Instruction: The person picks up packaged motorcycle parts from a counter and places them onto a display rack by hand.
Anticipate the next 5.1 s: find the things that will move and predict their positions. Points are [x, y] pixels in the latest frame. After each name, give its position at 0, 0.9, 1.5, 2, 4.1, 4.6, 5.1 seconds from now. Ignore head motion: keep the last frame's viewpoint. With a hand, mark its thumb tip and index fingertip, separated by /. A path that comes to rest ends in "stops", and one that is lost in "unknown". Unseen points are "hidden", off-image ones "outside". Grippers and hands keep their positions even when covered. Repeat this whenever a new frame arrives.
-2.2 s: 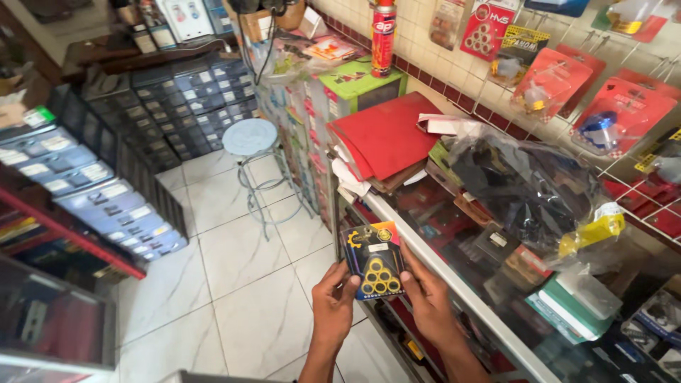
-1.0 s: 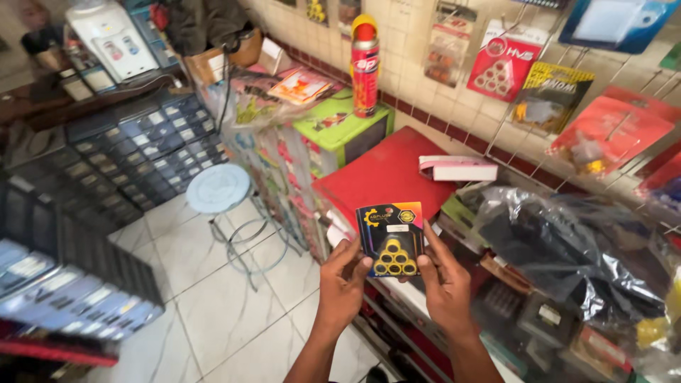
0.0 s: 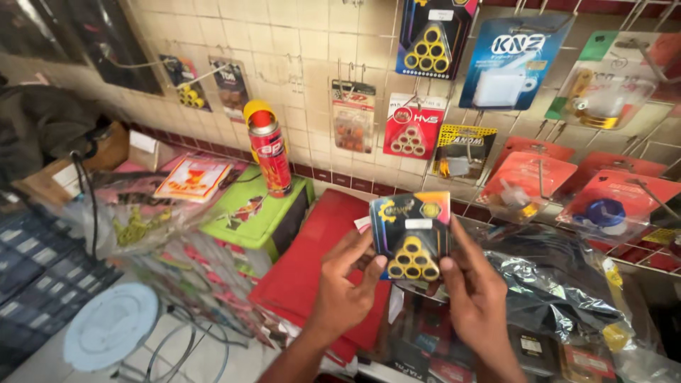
black blister pack of yellow roller weights: [411, 237] [404, 33] [405, 37] [396, 43] [417, 17] [416, 19] [411, 22]
left hand: [386, 257]/[380, 223] [364, 60]/[363, 8] [366, 63]/[365, 11] [362, 68]/[363, 18] outside outside [400, 4]/outside
right hand: [444, 261]/[455, 219] [431, 67]/[448, 10] [440, 61]/[453, 8] [434, 53]/outside [404, 66]/[410, 11] [408, 63]/[413, 14] [413, 64]/[413, 20]

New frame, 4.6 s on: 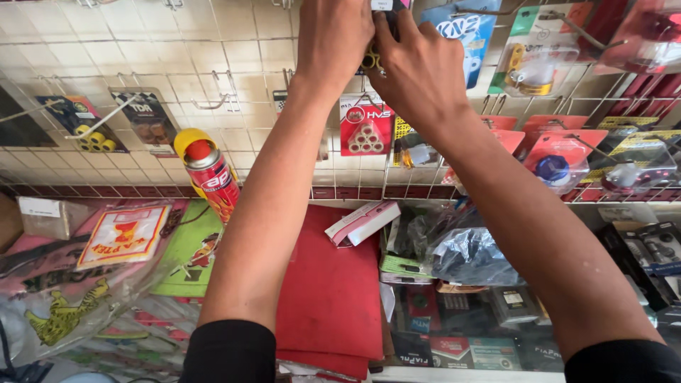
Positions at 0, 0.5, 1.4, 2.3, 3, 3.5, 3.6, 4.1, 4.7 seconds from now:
black blister pack of yellow roller weights: [381, 21] [377, 25] [376, 37] [378, 42] [380, 43] [384, 58] stops
left hand: outside [360, 7]/outside [359, 34]/outside [355, 28]/[347, 11] [354, 31]/[349, 19] [362, 41]/[346, 15] [366, 48]/[350, 18] [382, 69]/[388, 57] [370, 92]/[378, 75]
right hand: [381, 68]/[383, 17] [388, 68]/[384, 23] [382, 85]/[398, 17] [385, 74]/[395, 17] [386, 80]/[399, 22] [456, 91]/[436, 62] [467, 102]/[448, 60] [442, 98]/[446, 58] [434, 104]/[443, 52]

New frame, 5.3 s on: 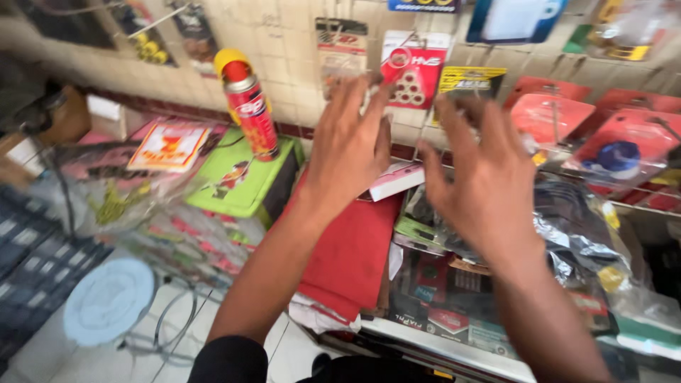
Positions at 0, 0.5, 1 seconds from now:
left hand: [381, 120]/[388, 83] [356, 237]/[350, 204] [311, 352]/[288, 322]
right hand: [425, 145]/[439, 99] [376, 250]/[372, 207] [328, 352]/[306, 315]

